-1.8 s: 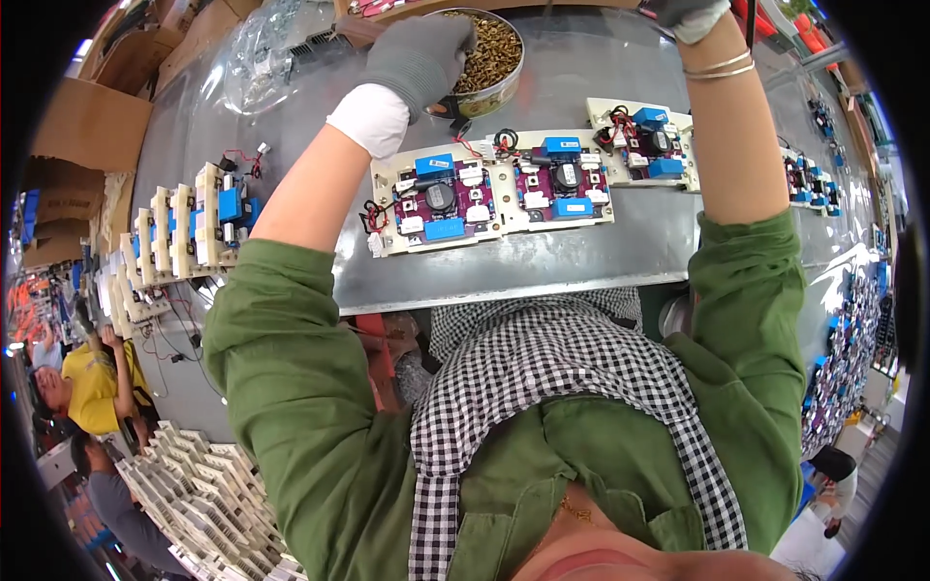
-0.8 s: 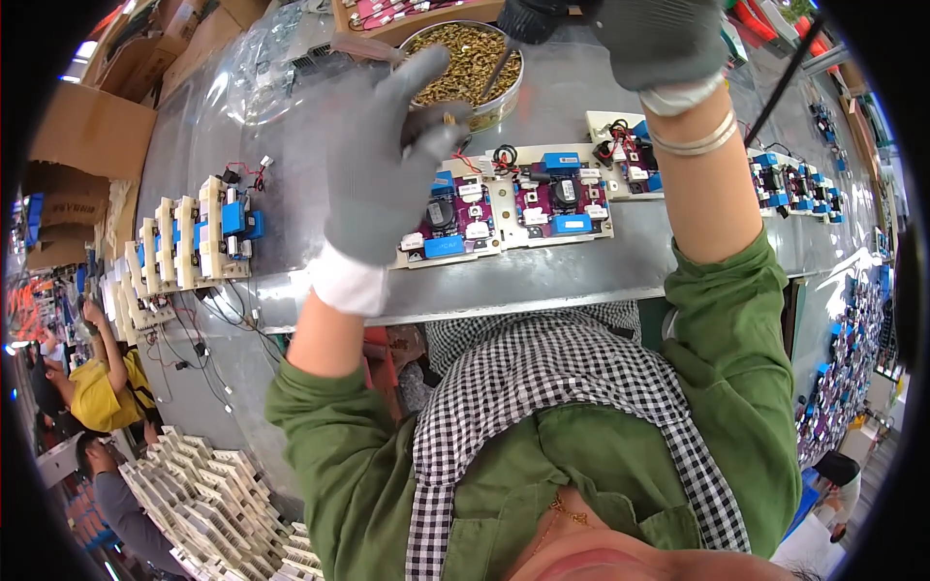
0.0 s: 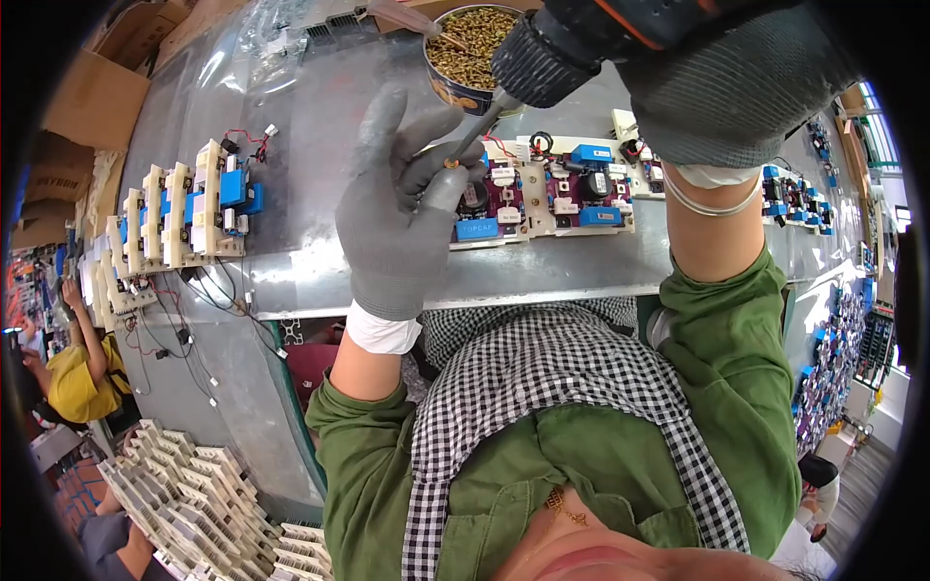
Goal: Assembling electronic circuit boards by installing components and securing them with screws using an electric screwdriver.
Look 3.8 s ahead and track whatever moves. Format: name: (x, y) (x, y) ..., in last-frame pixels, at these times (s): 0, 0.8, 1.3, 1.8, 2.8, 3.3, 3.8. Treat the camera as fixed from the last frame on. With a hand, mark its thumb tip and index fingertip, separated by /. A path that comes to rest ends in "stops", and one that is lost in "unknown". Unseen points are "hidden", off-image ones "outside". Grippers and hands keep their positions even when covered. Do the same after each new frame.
orange and black electric screwdriver: (639, 20) (642, 28) (620, 12) (676, 1) (735, 49) (700, 23) (681, 37)
small brass screw: (450, 164) (518, 126) (508, 122) hidden hidden hidden hidden
small brass screw: hidden hidden hidden hidden (458, 189) (499, 118) (492, 117)
left hand: (449, 172)/(394, 89) (494, 244)/(465, 143) (494, 241)/(472, 139) (504, 211)/(472, 128) (452, 191)/(459, 158) (488, 257)/(459, 132) (484, 253)/(466, 149)

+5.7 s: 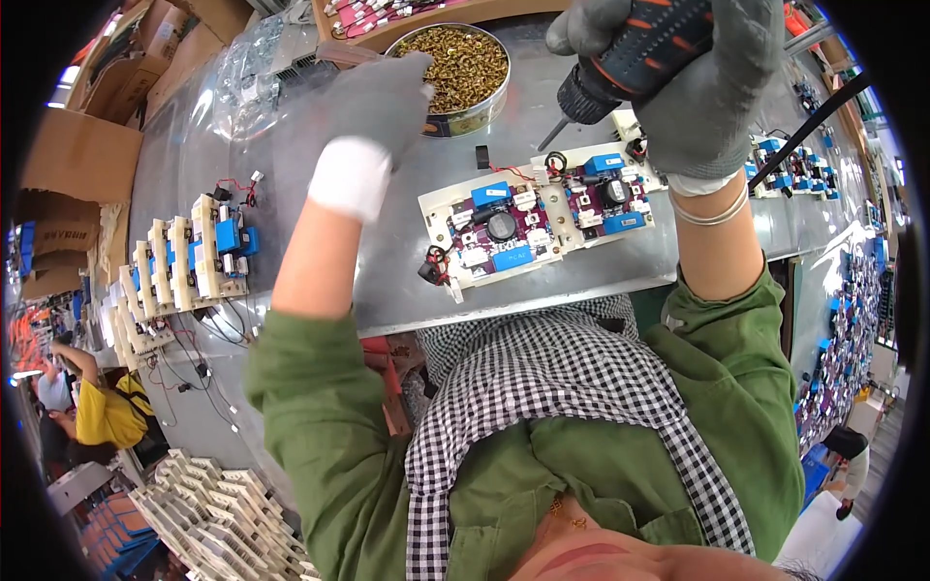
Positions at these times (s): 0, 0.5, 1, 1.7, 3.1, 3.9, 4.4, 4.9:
orange and black electric screwdriver: (661, 32) (615, 18) (561, 17) (543, 40) (757, 106) (772, 111) (753, 113) (759, 119)
purple circuit board on cream plastic base: (488, 229) (488, 229) (488, 229) (486, 232) (482, 289) stops
small brass screw: hidden hidden (432, 187) (424, 210) hidden hidden hidden hidden
left hand: (424, 87)/(420, 65) (413, 69)/(421, 37) (427, 198)/(372, 126) (486, 259)/(405, 177) (234, 351)/(202, 338) (279, 337)/(243, 321) (327, 308)/(303, 297) (324, 304)/(301, 293)

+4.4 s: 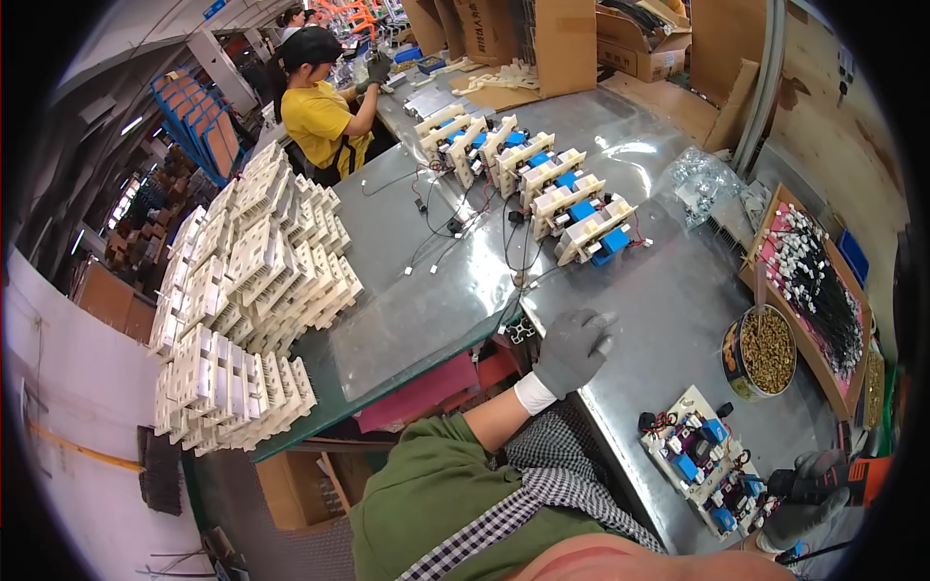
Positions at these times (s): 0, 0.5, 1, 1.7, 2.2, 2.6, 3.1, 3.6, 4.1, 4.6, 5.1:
orange and black electric screwdriver: (852, 481) (851, 484) (847, 482) (844, 492) (858, 475) (818, 496) (809, 469) (822, 447) (834, 423) (860, 442) (862, 464)
manual screwdriver with translucent reddish handle: (760, 290) (760, 290) (760, 290) (760, 290) (760, 290) (760, 290) (760, 290) (760, 290) (760, 290) (760, 290) (773, 273)
small brass screw: hidden hidden hidden hidden hidden hidden hidden hidden (741, 390) (766, 413) (762, 445)
left hand: (607, 338)/(611, 316) (609, 334)/(614, 313) (609, 335)/(612, 316) (608, 336)/(610, 318) (759, 301)/(774, 289) (756, 338)/(760, 331) (763, 320)/(767, 316) (757, 386)/(765, 379) (746, 380)/(729, 397) (740, 280)/(732, 232) (782, 290)/(777, 256)

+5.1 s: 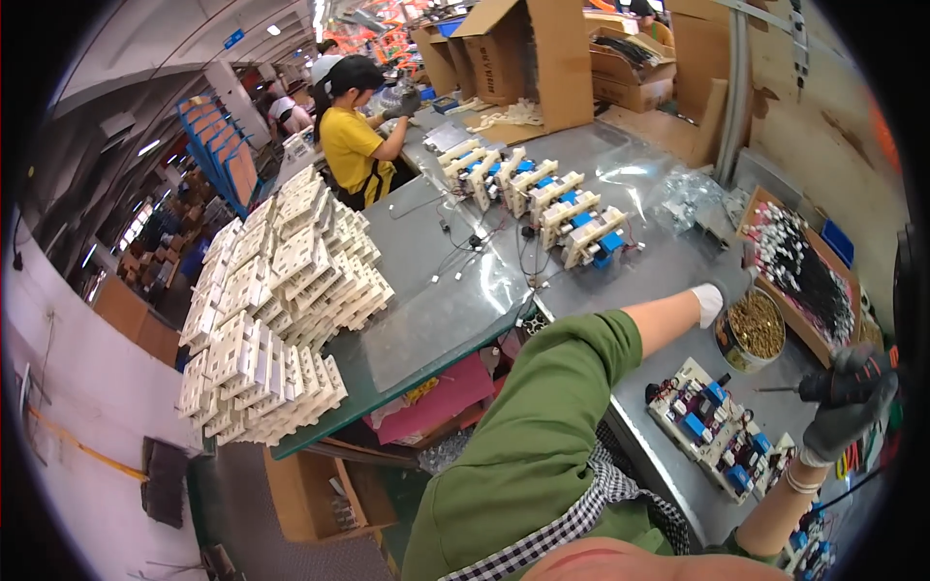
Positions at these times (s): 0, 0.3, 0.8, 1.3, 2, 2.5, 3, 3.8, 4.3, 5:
orange and black electric screwdriver: (857, 383) (836, 414) (795, 451) (790, 451) (784, 467) hidden hidden hidden hidden hidden
manual screwdriver with translucent reddish handle: (748, 259) (762, 309) (733, 420) (755, 378) (708, 442) (742, 403) (713, 414) (747, 411) (750, 423) hidden
small brass screw: (757, 389) (760, 413) (761, 458) hidden hidden hidden hidden hidden hidden hidden
left hand: (760, 275)/(753, 249) (747, 310)/(767, 268) (706, 415)/(740, 378) (740, 394)/(764, 344) (710, 424)/(740, 392) (734, 406)/(768, 360) (707, 434)/(727, 374) (678, 430)/(708, 391) (676, 426)/(711, 388) (666, 437)/(704, 403)
right hand: (887, 391)/(863, 373) (876, 406)/(876, 356) (869, 432)/(855, 396) (862, 431)/(859, 392) (859, 446)/(859, 407) unknown

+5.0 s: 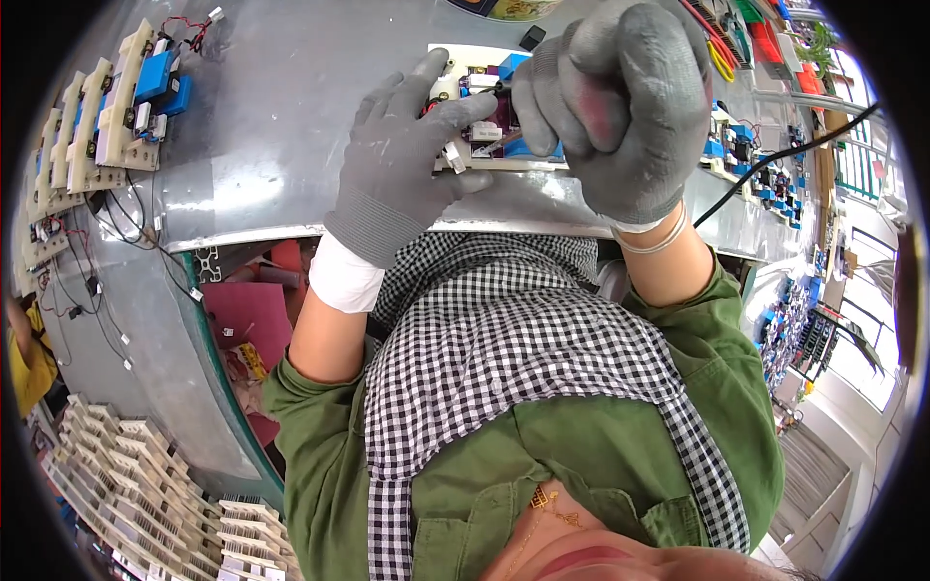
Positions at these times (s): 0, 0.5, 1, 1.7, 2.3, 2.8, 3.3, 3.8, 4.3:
orange and black electric screwdriver: hidden hidden hidden hidden hidden hidden (796, 101) (804, 148) (797, 133)
manual screwdriver with translucent reddish handle: hidden hidden (560, 40) (604, 218) outside outside stops
purple circuit board on cream plastic base: (501, 110) (507, 119) (490, 121) (513, 112) (519, 108) (519, 122) (511, 120) stops
small brass screw: hidden hidden hidden hidden hidden hidden (705, 129) (630, 164) (638, 169)
left hand: (474, 172)/(487, 99) (486, 179)/(498, 107) (481, 170)/(483, 110) (481, 181)/(482, 107) (479, 177)/(475, 104) (479, 194)/(486, 119) (471, 191)/(478, 117) (471, 190)/(479, 114) (468, 186)/(477, 109)
right hand: (631, 4)/(581, 52) (522, 13)/(523, 59) (506, 88)/(496, 44) (601, 184)/(601, 155) unknown

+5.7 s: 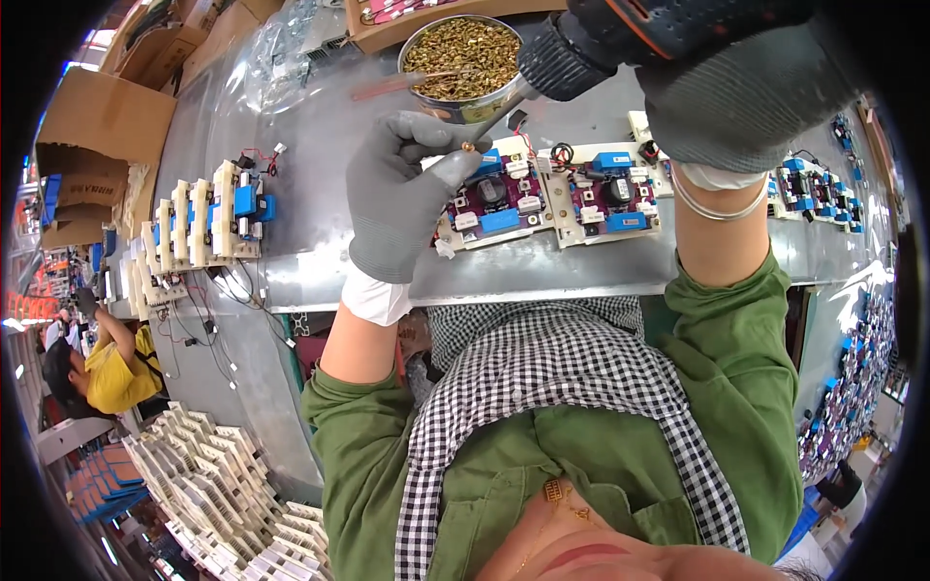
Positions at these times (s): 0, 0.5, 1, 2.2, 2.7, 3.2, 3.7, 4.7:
orange and black electric screwdriver: (676, 22) hidden hidden (616, 40) (541, 113) (468, 180) (398, 212) (369, 77)
black wire with white connectors: hidden hidden hidden (310, 210) (321, 229) (341, 218) (388, 191) (398, 196)
small brass screw: (468, 147) (613, 99) (713, 61) (434, 279) (407, 264) (388, 278) (354, 289) hidden
left hand: (463, 159)/(438, 137) (550, 115)/(562, 76) (497, 4)/outside (395, 247)/(391, 232) (428, 250)/(428, 231) (431, 238)/(436, 224) (468, 238)/(458, 224) (482, 267)/(467, 255)

